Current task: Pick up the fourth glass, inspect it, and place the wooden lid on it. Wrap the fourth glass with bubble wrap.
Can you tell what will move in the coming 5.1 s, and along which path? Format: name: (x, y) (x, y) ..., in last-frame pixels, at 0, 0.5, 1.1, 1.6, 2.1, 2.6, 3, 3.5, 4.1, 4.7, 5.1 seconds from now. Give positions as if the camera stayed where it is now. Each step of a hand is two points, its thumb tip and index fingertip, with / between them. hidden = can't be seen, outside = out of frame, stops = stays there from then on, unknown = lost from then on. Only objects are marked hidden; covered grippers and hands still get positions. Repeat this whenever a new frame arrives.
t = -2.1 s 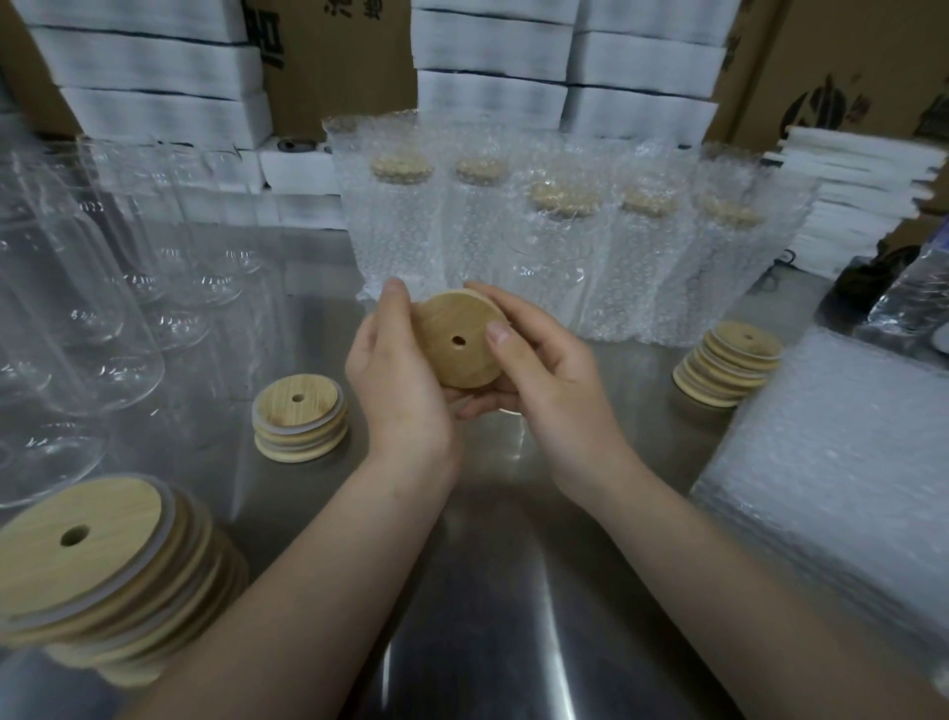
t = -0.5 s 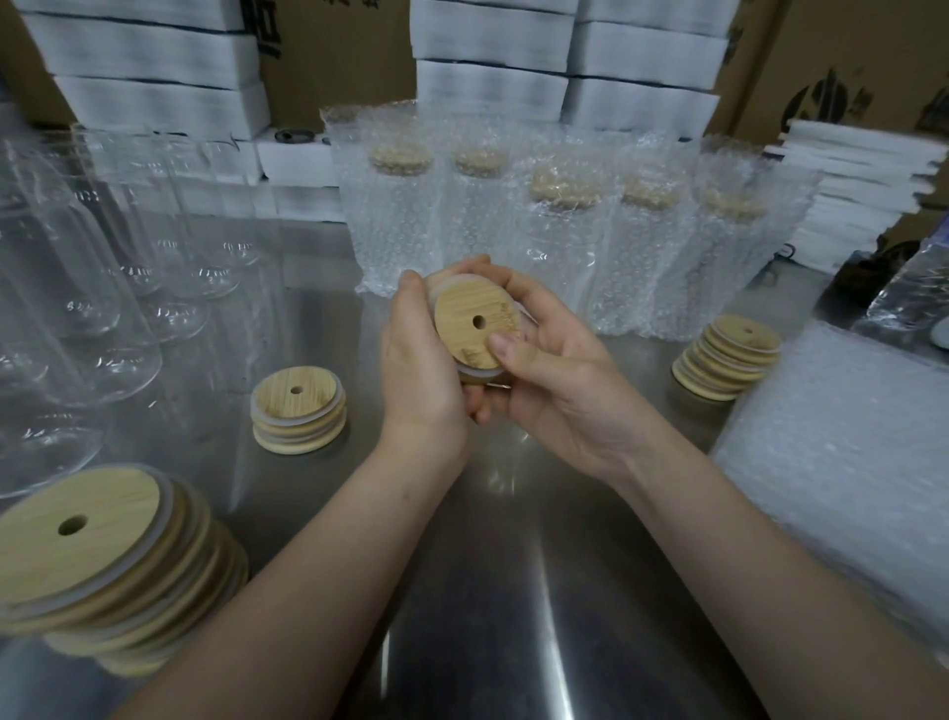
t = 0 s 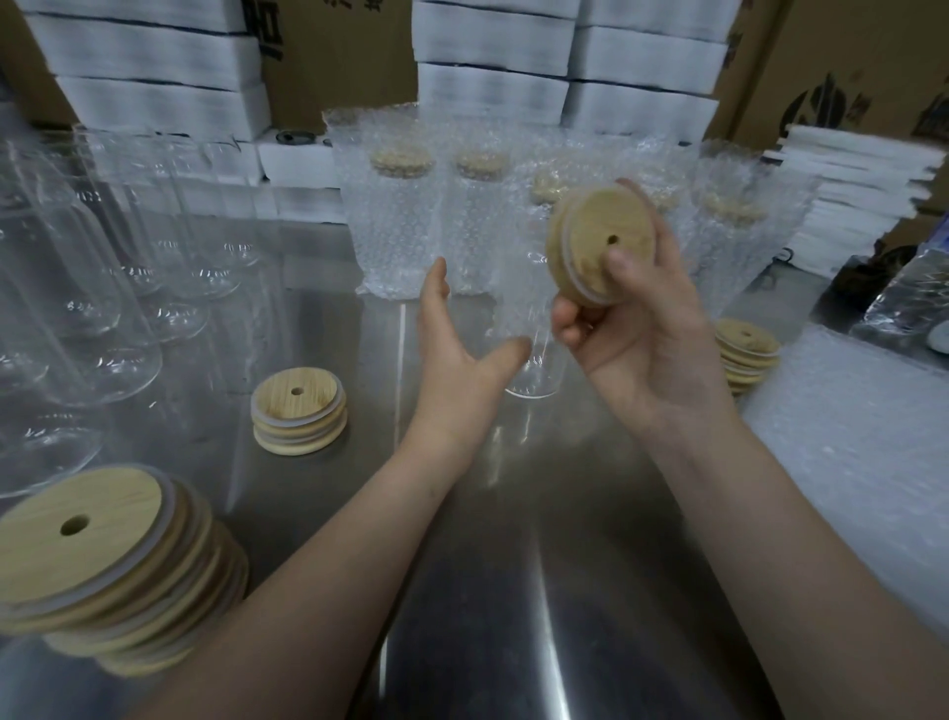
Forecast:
round wooden lid with hole: (605, 243) (666, 273) (618, 275) (594, 258) (584, 265) (575, 268) (550, 238) (442, 224) stops
clear drinking glass: (531, 319) (539, 316) (519, 296) (517, 305) (509, 310) (506, 311) (510, 297) (446, 306) (447, 308) (440, 313) (440, 313)
bubble wrap bag: (851, 445) (851, 445) (851, 445) (851, 445) (851, 445) (851, 445) (851, 445) (851, 445) (810, 446) (728, 320) (642, 356)
left hand: (526, 333)/(445, 260) (554, 370)/(483, 281) (542, 359)/(463, 279) (520, 362)/(471, 262) (514, 365)/(473, 261) (508, 363)/(468, 264) (533, 349)/(450, 260) (497, 324)/(401, 283) (498, 330)/(393, 279) (562, 328)/(545, 268) (633, 444)/(608, 370)
right hand: (589, 259)/(600, 196) (696, 266)/(684, 251) (637, 267)/(612, 254) (589, 277)/(590, 209) (577, 286)/(570, 218) (566, 284)/(569, 216) (576, 275)/(607, 206) (783, 351)/(787, 318) (791, 368)/(804, 344) (770, 286)/(766, 228) (650, 292)/(657, 255)

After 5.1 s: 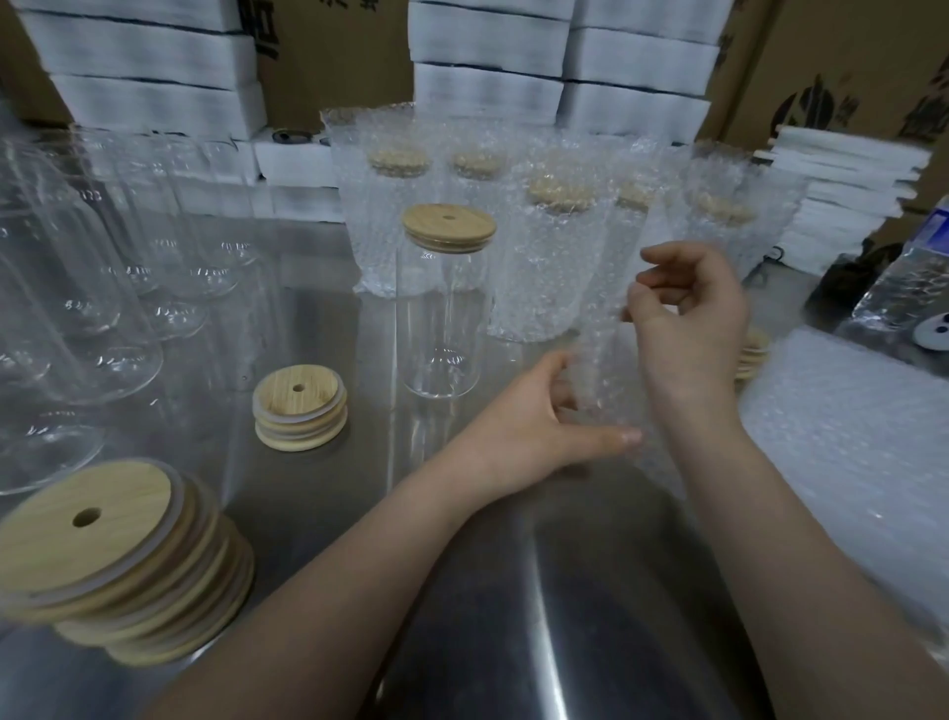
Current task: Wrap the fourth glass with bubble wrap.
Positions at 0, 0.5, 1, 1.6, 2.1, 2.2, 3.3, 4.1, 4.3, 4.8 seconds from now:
round wooden lid with hole: (448, 226) (448, 226) (448, 226) (448, 226) (448, 226) (448, 226) (570, 153) (690, 155) (682, 157) (662, 167)
clear drinking glass: (443, 313) (443, 313) (443, 313) (443, 313) (443, 313) (443, 313) (486, 239) (596, 247) stops
bubble wrap bag: (638, 349) (592, 355) (578, 362) (584, 359) (581, 358) (580, 357) (623, 382) (566, 384) (566, 386) (557, 374)
left hand: (629, 438)/(603, 366) (561, 359)/(554, 376) (537, 333)/(534, 365) (545, 362)/(604, 281) (537, 341)/(512, 410) (535, 362)/(515, 407) (538, 380)/(529, 356) (522, 361)/(502, 296) (511, 361)/(493, 261) (469, 291)/(498, 283)
right hand: (645, 290)/(651, 253) (557, 299)/(558, 302) (525, 366)/(512, 342) (603, 302)/(593, 296) (630, 282)/(607, 261) (628, 286)/(601, 260) (489, 243)/(590, 158) (613, 216)/(727, 153) (607, 222)/(717, 154) (588, 237)/(690, 171)

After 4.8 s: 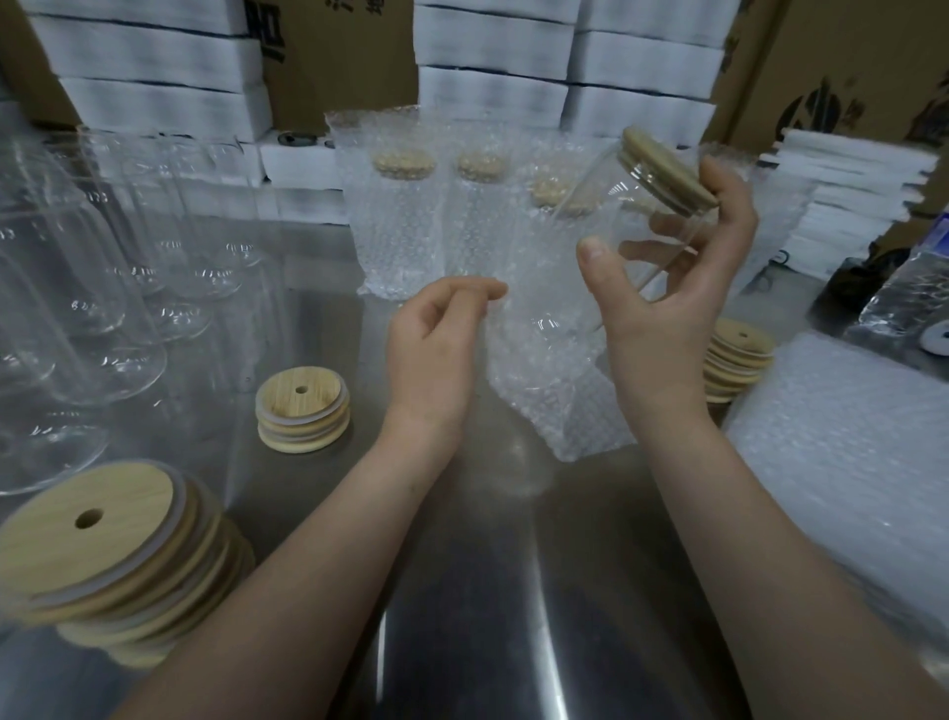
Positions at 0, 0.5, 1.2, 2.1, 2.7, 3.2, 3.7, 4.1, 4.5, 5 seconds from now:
round wooden lid with hole: (667, 171) (684, 189) (610, 198) (659, 179) (569, 202) (535, 223) (512, 242) (494, 241) (500, 250) (499, 255)
clear drinking glass: (596, 255) (595, 268) (550, 279) (576, 264) (529, 282) (511, 301) (495, 322) (484, 332) (483, 340) (483, 345)
bubble wrap bag: (560, 379) (554, 371) (521, 359) (518, 326) (495, 324) (499, 333) (492, 341) (484, 344) (486, 323) (486, 318)
left hand: (472, 294)/(502, 286) (571, 382)/(523, 234) (557, 331)/(475, 231) (549, 371)/(466, 257) (568, 331)/(502, 256) (559, 327)/(498, 258) (556, 319)/(484, 252) (527, 322)/(443, 245) (484, 259)/(457, 217) (413, 222)/(432, 223)
right hand: (592, 240)/(696, 175) (603, 226)/(703, 196) (539, 260)/(633, 208) (578, 235)/(688, 190) (506, 277)/(599, 206) (493, 282)/(562, 222) (501, 279)/(534, 244) (566, 247)/(545, 212) (551, 274)/(546, 226) (555, 260)/(574, 259)

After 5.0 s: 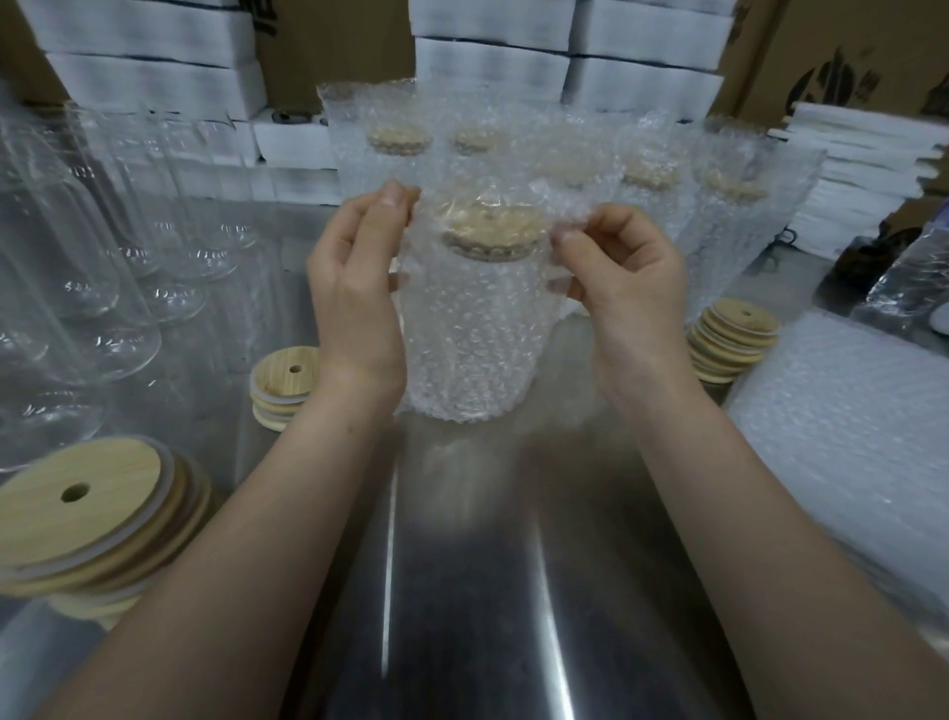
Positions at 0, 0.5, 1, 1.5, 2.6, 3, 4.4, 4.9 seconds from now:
round wooden lid with hole: (494, 229) (495, 230) (491, 230) (498, 233) (489, 207) (491, 210) (475, 165) (476, 157)
clear drinking glass: (477, 322) (480, 323) (478, 325) (482, 327) (484, 305) (481, 306) (461, 241) (458, 237)
bubble wrap bag: (480, 294) (486, 286) (484, 282) (486, 285) (485, 293) (482, 299) (463, 225) (461, 220)
left hand: (403, 193)/(424, 196) (432, 207)/(438, 212) (334, 141)/(376, 151) (441, 218)/(441, 204) (433, 259)/(441, 217) (446, 250)/(441, 231) (459, 318)/(438, 288) (452, 322)/(453, 310)
right hand: (552, 234)/(570, 232) (550, 231)/(561, 202) (557, 226)/(581, 218) (558, 225)/(558, 193) (552, 258)/(539, 231) (464, 208)/(522, 202) (428, 165)/(513, 162) (449, 180)/(506, 140)

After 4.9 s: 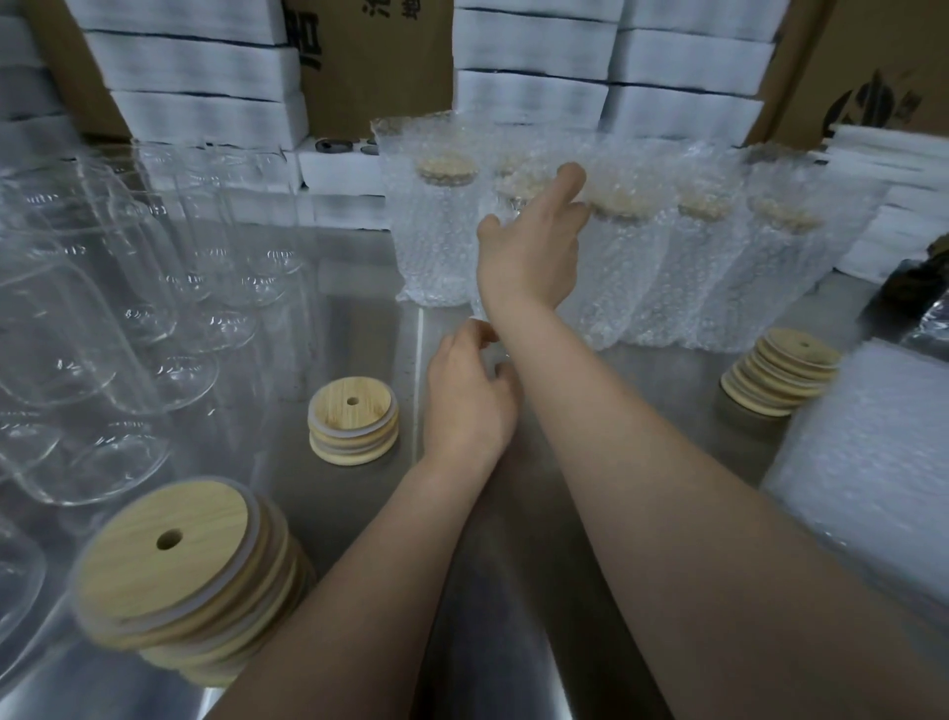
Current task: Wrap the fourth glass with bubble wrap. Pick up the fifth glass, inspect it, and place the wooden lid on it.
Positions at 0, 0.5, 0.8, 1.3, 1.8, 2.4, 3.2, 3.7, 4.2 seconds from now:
clear drinking glass: (50, 379) (50, 379) (132, 348) (266, 297) (399, 246) (554, 355) (554, 342) stops

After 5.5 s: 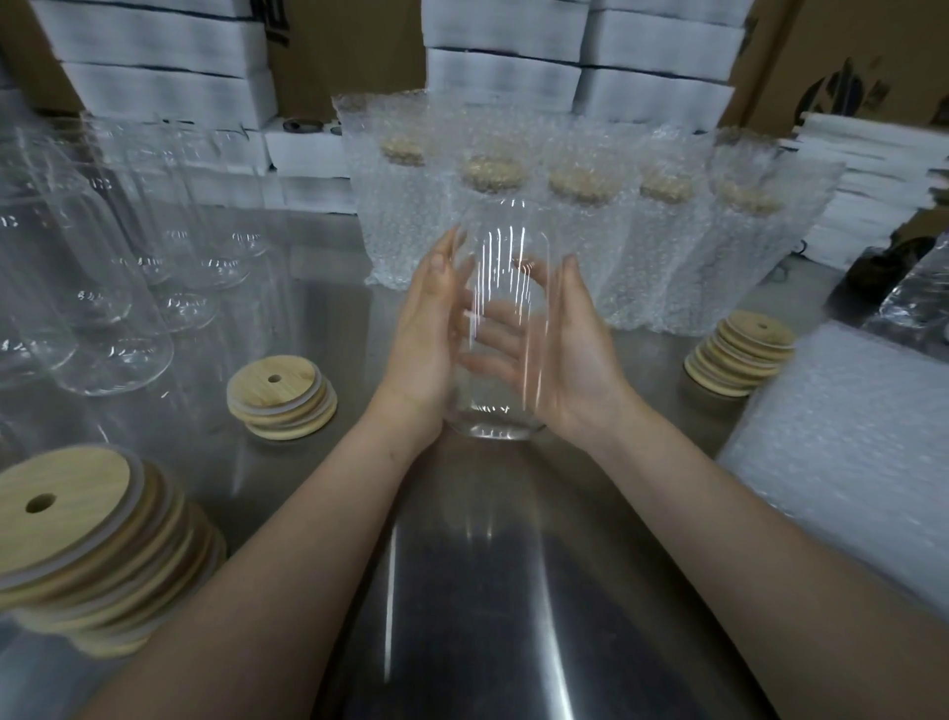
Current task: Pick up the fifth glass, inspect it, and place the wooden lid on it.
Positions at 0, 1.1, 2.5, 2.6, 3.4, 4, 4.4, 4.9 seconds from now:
clear drinking glass: (501, 319) (518, 322) (526, 315) (528, 314) (495, 308) (509, 308) (496, 303) (494, 300)
left hand: (440, 254)/(466, 232) (505, 261)/(507, 257) (506, 261)/(496, 243) (553, 290)/(496, 242) (418, 255)/(450, 223) (557, 336)/(485, 224) (527, 352)/(508, 227) (545, 340)/(493, 232)
right hand: (564, 255)/(501, 261) (569, 256)/(513, 270) (597, 245)/(537, 240) (606, 247)/(547, 239) (543, 257)/(530, 234) (534, 253)/(541, 230) (522, 261)/(557, 250) (569, 233)/(552, 244)

